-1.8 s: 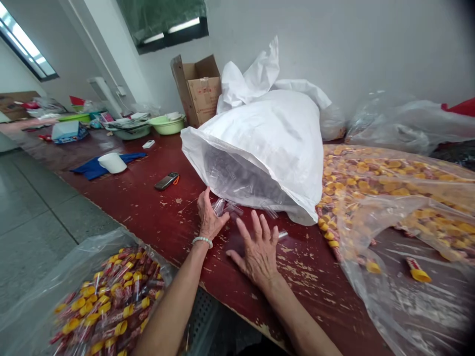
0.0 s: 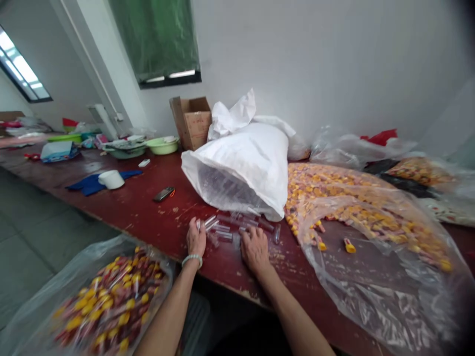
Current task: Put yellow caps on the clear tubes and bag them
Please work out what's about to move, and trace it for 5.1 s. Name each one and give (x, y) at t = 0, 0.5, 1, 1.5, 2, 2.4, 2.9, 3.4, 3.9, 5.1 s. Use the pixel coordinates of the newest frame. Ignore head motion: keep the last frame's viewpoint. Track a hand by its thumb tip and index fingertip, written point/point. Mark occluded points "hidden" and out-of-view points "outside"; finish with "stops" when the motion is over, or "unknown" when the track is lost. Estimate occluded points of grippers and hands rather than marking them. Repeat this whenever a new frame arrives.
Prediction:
first bunch of clear tubes: (198, 225) (188, 229) (181, 243) (193, 242) (203, 241) (210, 230) (233, 254) (195, 247) (206, 243) (230, 252)
left hand: (203, 225)/(198, 218) (193, 228)/(190, 220) (190, 239)/(182, 237) unknown
right hand: (245, 240)/(241, 234) (241, 245)/(243, 236) (251, 255)/(251, 243) (256, 258)/(254, 247) (254, 258)/(251, 248) (256, 259)/(255, 253) (240, 266)/(239, 254) (227, 242)/(220, 227) (220, 246)/(216, 234) (245, 260)/(233, 244)

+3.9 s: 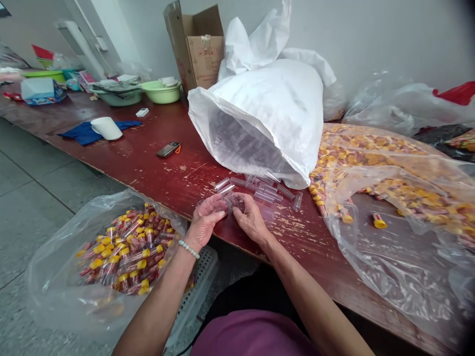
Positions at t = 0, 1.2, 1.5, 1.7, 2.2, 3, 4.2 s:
first bunch of clear tubes: (221, 205) (249, 216) (255, 215) (264, 216) (269, 220) (284, 224) (282, 223)
yellow cap with red insert: (379, 222) (379, 222) (379, 222) (379, 222) (379, 222) (379, 222) (296, 225)
left hand: (224, 213)/(221, 196) (252, 212)/(259, 208) (265, 211)/(266, 206) (273, 215)/(273, 204) (285, 224)/(283, 212) (291, 236)/(291, 219) (291, 233)/(289, 219)
right hand: (237, 208)/(232, 196) (266, 225)/(254, 209) (279, 226)/(263, 205) (288, 230)/(271, 204) (284, 229)/(285, 207) (289, 240)/(294, 216) (316, 232)/(304, 222)

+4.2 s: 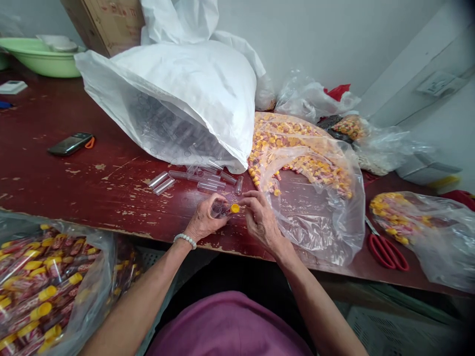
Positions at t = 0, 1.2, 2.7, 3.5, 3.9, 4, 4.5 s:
yellow cap with red insert: (276, 191) (254, 195) (227, 203) (226, 201) (227, 202) (228, 203) hidden
yellow cap with red insert: hidden hidden (274, 187) (222, 210) (224, 210) (225, 210) hidden
yellow cap with red insert: hidden hidden hidden (290, 200) (290, 198) (284, 200) (222, 203)
right hand: (249, 210)/(238, 203) (256, 197)/(253, 190) (279, 192)/(271, 185) (221, 222)/(222, 211) (287, 194)/(282, 189) (287, 198)/(283, 194) (227, 198)/(222, 192)

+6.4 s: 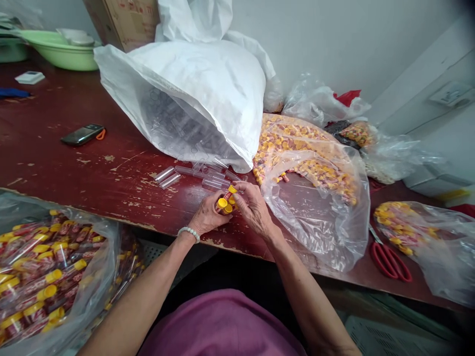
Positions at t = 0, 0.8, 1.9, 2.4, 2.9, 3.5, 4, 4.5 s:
first bunch of clear tubes: (226, 205) (227, 203) (226, 210) (233, 209) (227, 216) (214, 227) hidden hidden
left hand: (232, 215)/(230, 201) (230, 213)/(229, 202) (232, 227)/(235, 220) (240, 226)/(239, 218) (241, 232)/(239, 220) (225, 243)/(224, 228) unknown
right hand: (235, 195)/(232, 190) (229, 215)/(226, 192) (222, 231)/(219, 198) (227, 229)/(243, 184) (228, 239)/(238, 202) (213, 242)/(214, 211) (201, 231)/(202, 204) (211, 218)/(207, 210)

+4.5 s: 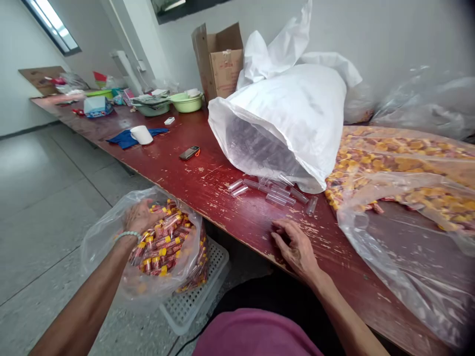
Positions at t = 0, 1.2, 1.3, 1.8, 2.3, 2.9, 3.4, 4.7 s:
second bunch of clear tubes: hidden (240, 202) (243, 206) (245, 206) (267, 213) (257, 206) (273, 214) (291, 223)
right hand: (276, 232)/(273, 224) (245, 198)/(247, 192) (248, 202)/(247, 196) (279, 203)/(279, 195) (271, 216)/(269, 206) (284, 209)/(283, 204) (294, 230)/(286, 220) (317, 220)/(314, 216)

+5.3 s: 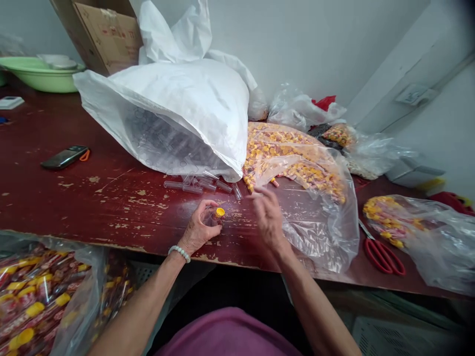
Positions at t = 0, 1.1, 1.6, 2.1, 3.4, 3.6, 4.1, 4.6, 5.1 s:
yellow cap with red insert: hidden hidden hidden hidden hidden hidden hidden (278, 204) (223, 204)
right hand: (255, 199)/(248, 197) (221, 218)/(220, 212) (242, 211)/(239, 202) (266, 186)/(265, 181) (275, 182)/(272, 182) (259, 189)/(258, 185) (261, 191)/(257, 187) (287, 188)/(285, 188) (228, 198)/(223, 202)

